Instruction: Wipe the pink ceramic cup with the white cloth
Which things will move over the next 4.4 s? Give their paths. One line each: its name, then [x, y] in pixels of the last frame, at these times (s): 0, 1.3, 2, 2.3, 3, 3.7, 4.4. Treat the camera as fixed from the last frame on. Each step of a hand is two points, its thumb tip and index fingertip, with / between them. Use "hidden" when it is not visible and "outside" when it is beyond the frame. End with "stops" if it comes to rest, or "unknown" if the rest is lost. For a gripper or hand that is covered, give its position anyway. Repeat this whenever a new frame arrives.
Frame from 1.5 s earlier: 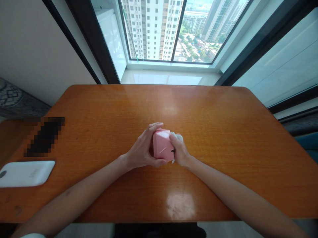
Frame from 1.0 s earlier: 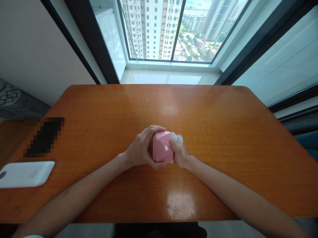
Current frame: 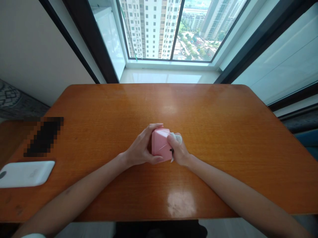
right hand: [165, 136]/[169, 150] [165, 139]/[168, 150] [165, 139]/[166, 149] [168, 129]/[168, 145] [169, 128]/[167, 143] [167, 130]/[170, 145] [163, 138]/[169, 150]

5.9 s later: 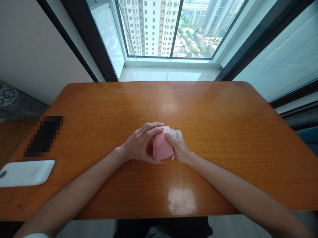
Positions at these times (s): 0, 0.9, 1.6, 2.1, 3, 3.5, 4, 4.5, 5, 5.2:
right hand: [164, 133]/[167, 145] [163, 136]/[164, 146] [160, 140]/[166, 148] [160, 140]/[168, 148] [163, 140]/[168, 149] [161, 140]/[168, 149] [162, 137]/[168, 147] [161, 141]/[169, 150] [158, 144]/[168, 149] [159, 144]/[169, 150]

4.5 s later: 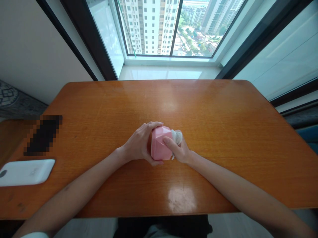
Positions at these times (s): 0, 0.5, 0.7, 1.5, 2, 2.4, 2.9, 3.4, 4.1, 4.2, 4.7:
left hand: [162, 164]/[162, 126] [164, 159]/[161, 126] [162, 165]/[162, 123] [163, 163]/[162, 126] [162, 165]/[162, 122] [162, 155]/[165, 130] [164, 162]/[163, 126] [160, 167]/[162, 123] [164, 161]/[163, 127] [164, 160]/[163, 127] [161, 165]/[164, 130]
right hand: [161, 139]/[169, 148] [158, 143]/[168, 148] [159, 143]/[169, 149] [162, 140]/[169, 148] [159, 143]/[169, 148] [162, 138]/[168, 144] [159, 145]/[169, 149] [158, 146]/[169, 150] [158, 148]/[169, 151] [157, 147]/[169, 150] [160, 143]/[166, 148]

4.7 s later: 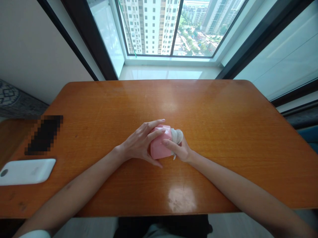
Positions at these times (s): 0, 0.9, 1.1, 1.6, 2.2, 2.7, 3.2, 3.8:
white cloth: [177, 138] [177, 137] [177, 137] [177, 137] [177, 137] [177, 139] [177, 142] [175, 149]
left hand: [161, 164]/[164, 130] [163, 157]/[165, 130] [163, 157]/[164, 131] [163, 157]/[165, 130] [164, 157]/[165, 130] [165, 162]/[166, 130] [163, 166]/[165, 128] [161, 166]/[165, 129]
right hand: [161, 143]/[167, 148] [161, 140]/[171, 146] [161, 140]/[170, 146] [161, 140]/[170, 146] [163, 139]/[169, 146] [162, 142]/[170, 150] [160, 150]/[168, 152] [157, 157]/[167, 157]

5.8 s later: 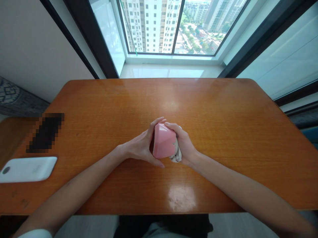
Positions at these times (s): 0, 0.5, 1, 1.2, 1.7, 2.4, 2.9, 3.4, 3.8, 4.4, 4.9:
pink faceted ceramic cup: [164, 141] [166, 142] [166, 142] [166, 143] [165, 145] [164, 146] [162, 149] [163, 148] [163, 141] [166, 138] [165, 141]
white cloth: [177, 151] [178, 154] [178, 154] [177, 155] [176, 157] [177, 142] [176, 153] [178, 151] [177, 138] [176, 151] [174, 156]
left hand: [159, 172]/[163, 119] [162, 169]/[165, 121] [165, 164]/[168, 126] [164, 165]/[168, 129] [163, 168]/[169, 131] [162, 170]/[166, 134] [162, 171]/[166, 136] [162, 171]/[166, 134] [164, 165]/[164, 119] [167, 160]/[163, 119] [167, 161]/[168, 129]
right hand: [166, 122]/[164, 132] [165, 121]/[163, 132] [166, 121]/[163, 131] [170, 120]/[164, 132] [171, 121]/[167, 135] [171, 132]/[164, 144] [157, 171]/[168, 160] [158, 159]/[170, 159] [162, 136]/[166, 146] [167, 118]/[164, 127] [170, 126]/[163, 135]

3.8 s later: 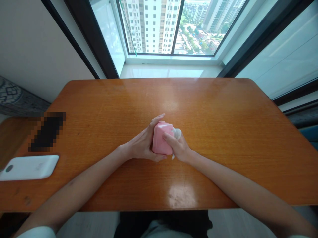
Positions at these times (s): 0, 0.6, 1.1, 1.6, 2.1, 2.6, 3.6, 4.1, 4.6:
white cloth: [177, 136] [176, 148] [174, 153] [177, 144] [178, 144] [177, 137] [176, 152] stops
left hand: [164, 162]/[164, 117] [167, 157]/[163, 117] [167, 159]/[167, 127] [165, 165]/[167, 132] [164, 162]/[166, 128] [165, 162]/[164, 116] [168, 160]/[167, 122] [164, 164]/[165, 123] [162, 167]/[167, 128]
right hand: [162, 133]/[166, 144] [167, 116]/[163, 125] [169, 124]/[163, 133] [159, 152]/[171, 153] [160, 152]/[170, 154] [161, 135]/[165, 144] [168, 118]/[164, 128] [168, 126]/[163, 135] [156, 164]/[165, 157]

